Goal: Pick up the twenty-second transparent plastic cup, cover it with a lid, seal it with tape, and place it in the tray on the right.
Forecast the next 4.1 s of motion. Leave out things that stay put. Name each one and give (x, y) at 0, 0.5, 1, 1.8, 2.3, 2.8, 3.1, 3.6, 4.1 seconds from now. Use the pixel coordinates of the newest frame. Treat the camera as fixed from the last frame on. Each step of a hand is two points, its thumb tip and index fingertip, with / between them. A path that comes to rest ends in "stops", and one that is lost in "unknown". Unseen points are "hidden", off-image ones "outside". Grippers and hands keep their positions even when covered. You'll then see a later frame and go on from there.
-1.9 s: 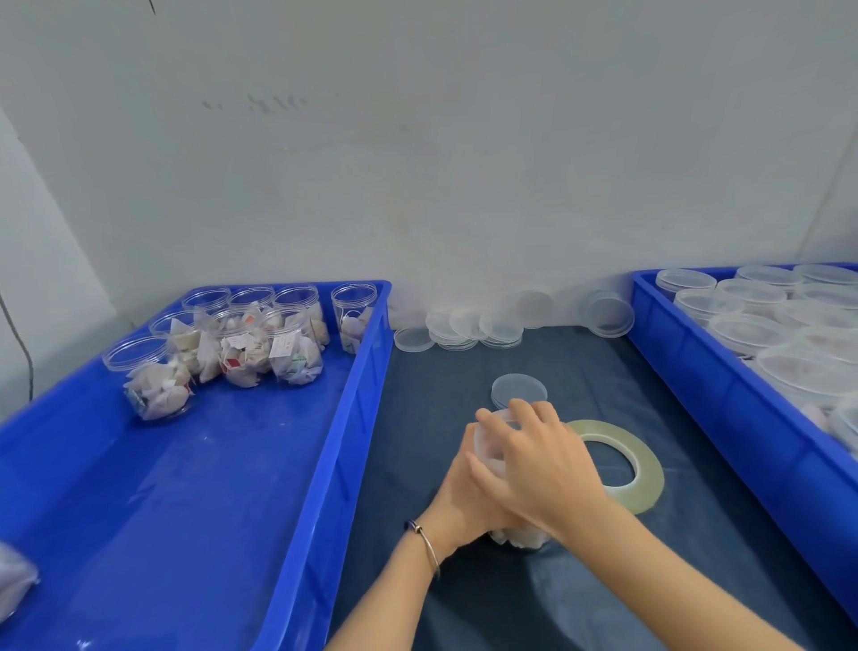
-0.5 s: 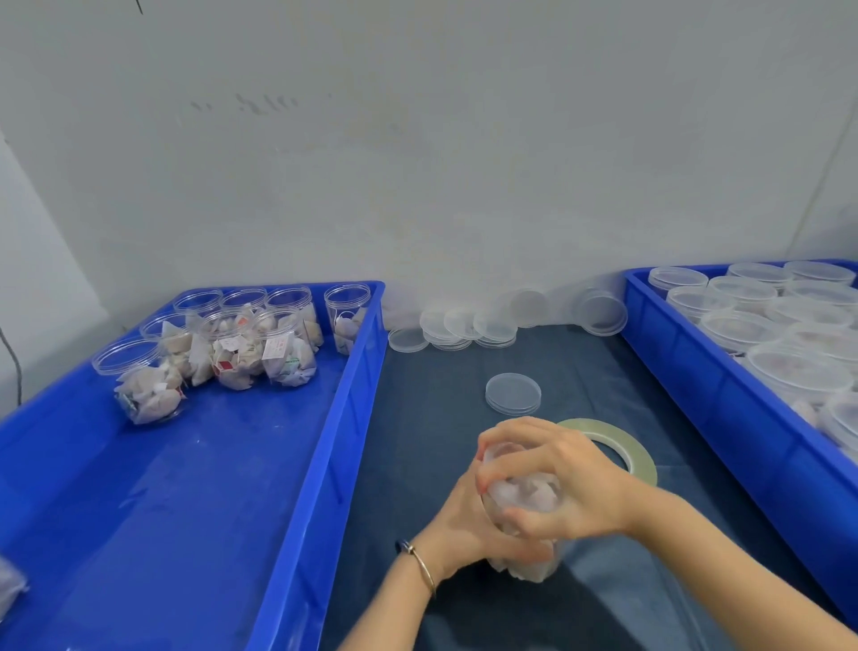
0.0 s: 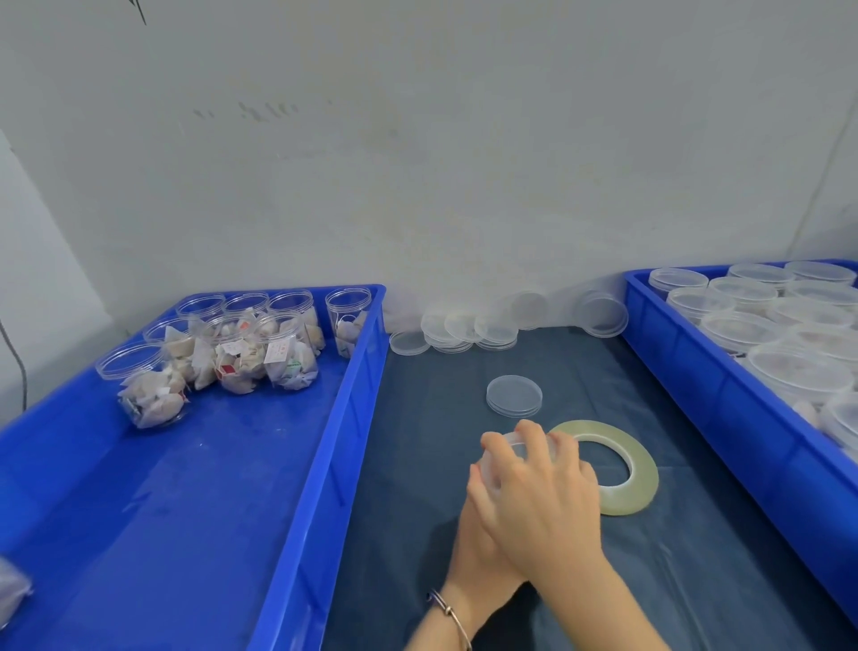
clear plastic cup of tea bags: (518, 502) (510, 471) (517, 480) stops
round translucent lid: (516, 460) (507, 429) stops
yellowish tape roll: (601, 466) (601, 466) (649, 502) (647, 509) (652, 509) (649, 503) (651, 510) (662, 469) (657, 466)
right hand: (478, 491)/(497, 469) (584, 459)/(587, 424) (639, 470)/(655, 508) (616, 563)/(635, 544) (619, 563)/(631, 536) (621, 545)/(649, 535) (629, 556)/(659, 546) (651, 496)/(651, 406) (588, 477)/(569, 437)

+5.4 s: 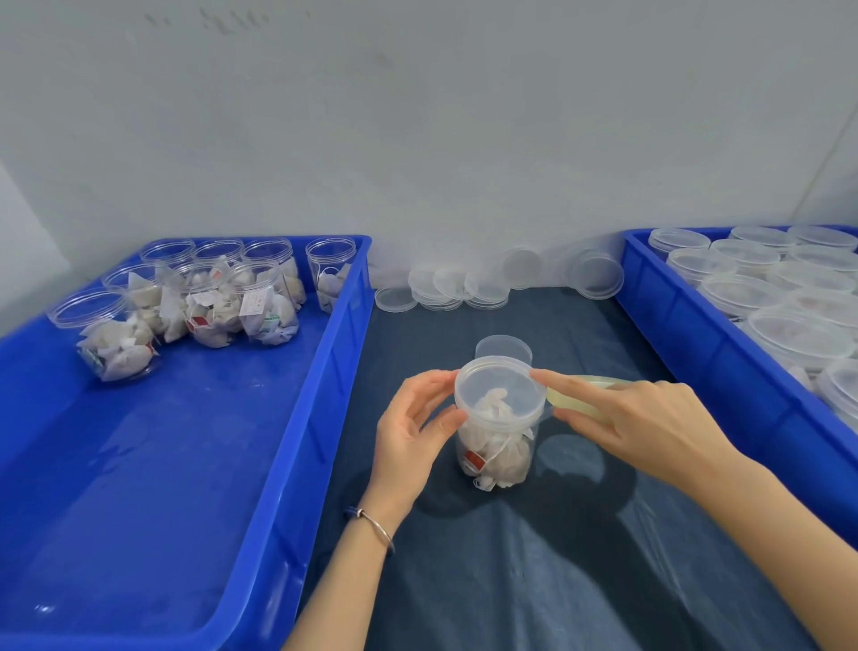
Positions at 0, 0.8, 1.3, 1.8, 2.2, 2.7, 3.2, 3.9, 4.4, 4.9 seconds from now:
clear plastic cup of tea bags: (497, 436) (505, 433) (507, 447) (510, 474) (509, 475) (503, 469) (497, 481) (502, 476) (508, 474) (500, 450)
round translucent lid: (500, 391) (503, 389) (507, 400) (509, 424) (508, 424) (504, 417) (508, 424) (512, 425) (515, 409) (492, 398)
yellowish tape roll: (595, 399) (587, 422) (672, 372) (607, 345) (540, 351) (554, 364) (604, 377) (566, 362) (578, 380) (587, 371)
left hand: (465, 414)/(459, 384) (539, 437)/(490, 389) (533, 456)/(491, 394) (511, 488)/(490, 417) (503, 490)/(484, 402) (485, 467)/(456, 379) (540, 455)/(510, 377) (504, 463)/(526, 391) (547, 441)/(539, 408) (544, 402)/(511, 368)
right hand: (554, 417)/(528, 370) (567, 433)/(558, 357) (679, 394)/(697, 402) (587, 368)/(616, 371) (521, 374)/(548, 371) (544, 398)/(564, 400) (592, 423)/(619, 414) (580, 403)/(597, 391) (553, 389)/(598, 412) (554, 389)/(593, 402)

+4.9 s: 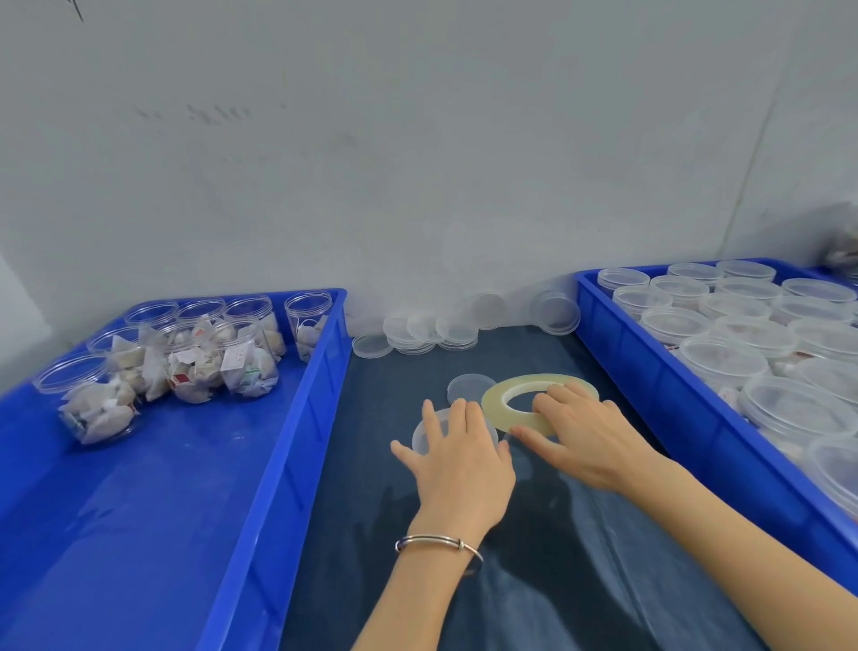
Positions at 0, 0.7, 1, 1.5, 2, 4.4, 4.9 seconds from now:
clear plastic cup of tea bags: (459, 479) (467, 496) (468, 494) (465, 478) (465, 467) hidden hidden
round translucent lid: (449, 432) hidden hidden hidden (467, 414) hidden hidden
yellowish tape roll: (539, 403) (534, 398) (532, 400) (534, 394) (541, 399) (568, 455) (568, 455)
left hand: (502, 434)/(473, 404) (502, 434)/(484, 411) (496, 427)/(483, 415) (495, 412)/(484, 402) (506, 419)/(490, 395) unknown

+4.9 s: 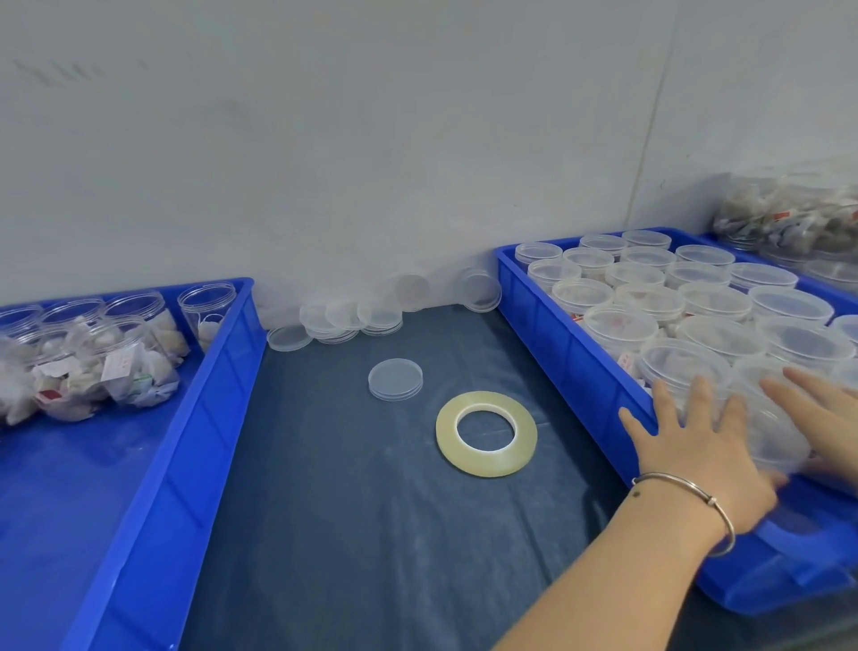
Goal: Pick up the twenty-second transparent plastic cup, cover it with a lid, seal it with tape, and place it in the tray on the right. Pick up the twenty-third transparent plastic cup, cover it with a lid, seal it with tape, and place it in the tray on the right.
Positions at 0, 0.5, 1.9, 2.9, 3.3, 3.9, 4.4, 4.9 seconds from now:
clear plastic cup of tea bags: hidden hidden outside outside (300, 497) (365, 487) (399, 480) (414, 503)
round translucent lid: (395, 378) (395, 378) (395, 378) (395, 378) (395, 378) (394, 394) (390, 406) (406, 454)

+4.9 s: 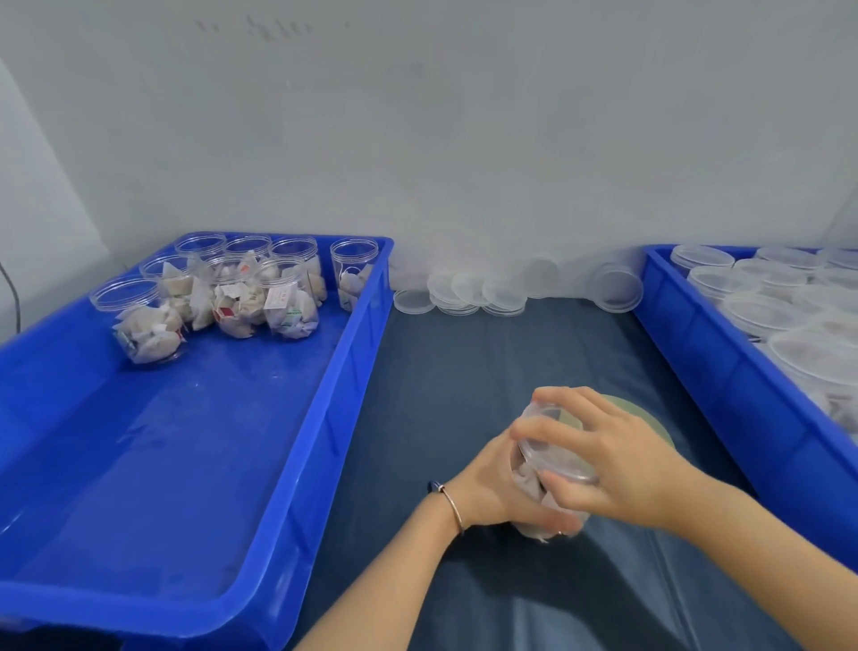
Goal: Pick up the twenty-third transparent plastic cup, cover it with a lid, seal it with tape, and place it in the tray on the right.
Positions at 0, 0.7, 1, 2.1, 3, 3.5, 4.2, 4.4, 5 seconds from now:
yellowish tape roll: (617, 432) (617, 432) (617, 432) (690, 480) (683, 507) (683, 509) (687, 518) (696, 525) (705, 536)
clear plastic cup of tea bags: (551, 493) (565, 493) (571, 481) (581, 488) stops
round translucent lid: (558, 442) (574, 442) (578, 442) (592, 435) stops
left hand: (580, 520)/(569, 425) (587, 492)/(571, 423) (617, 508)/(555, 419) (662, 468)/(649, 404) (628, 451)/(627, 440) (626, 443)/(614, 446) (607, 438)/(607, 453) (617, 461)/(615, 442) (628, 461)/(631, 481)
right hand: (542, 469)/(519, 445) (539, 447)/(523, 438) (626, 382)/(595, 350) (691, 493)/(675, 515) (679, 520)/(662, 538) (676, 521)/(658, 535) (685, 543)/(676, 545) (702, 566)/(696, 555) (703, 571)/(693, 569)

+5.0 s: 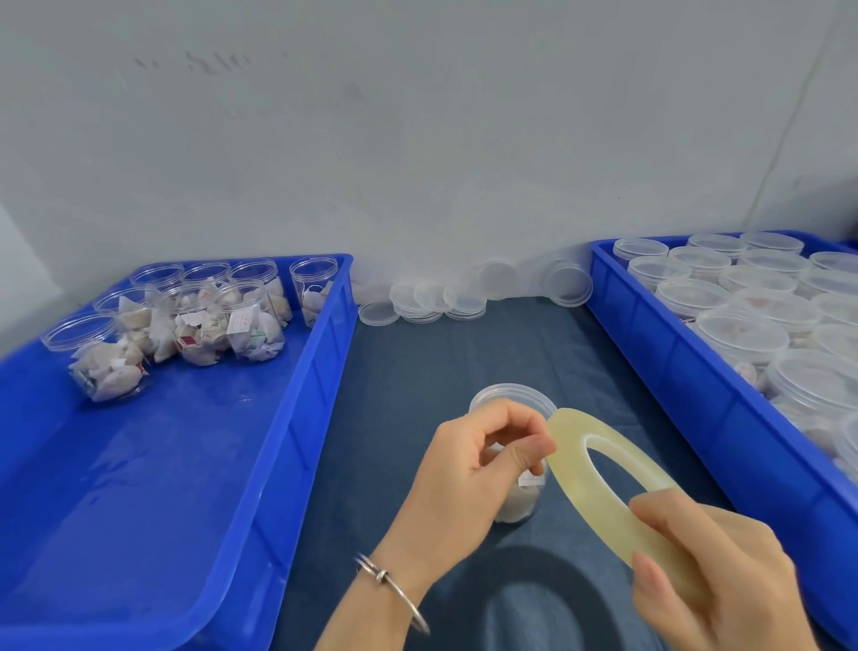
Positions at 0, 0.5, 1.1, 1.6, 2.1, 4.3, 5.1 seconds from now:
yellowish tape roll: (630, 497) (629, 485) (686, 450) (655, 440) (650, 440) (658, 412) (564, 362)
clear plastic cup of tea bags: (513, 467) (513, 467) (513, 467) (513, 467) (513, 467) (488, 467) (488, 463)
round translucent lid: (513, 413) (513, 413) (513, 413) (513, 413) (513, 413) (489, 421) (492, 418)
left hand: (555, 436)/(556, 453) (587, 491)/(559, 429) (503, 481)/(499, 502) (465, 465)/(475, 481) (466, 460)/(473, 475) (473, 482)/(444, 425) (480, 478)/(470, 430)
right hand: (618, 524)/(617, 526) (620, 505)/(620, 513) (618, 479)/(608, 377) (579, 457)/(569, 401) (575, 452)/(566, 398) (624, 421)/(681, 437) (519, 380)/(571, 393)

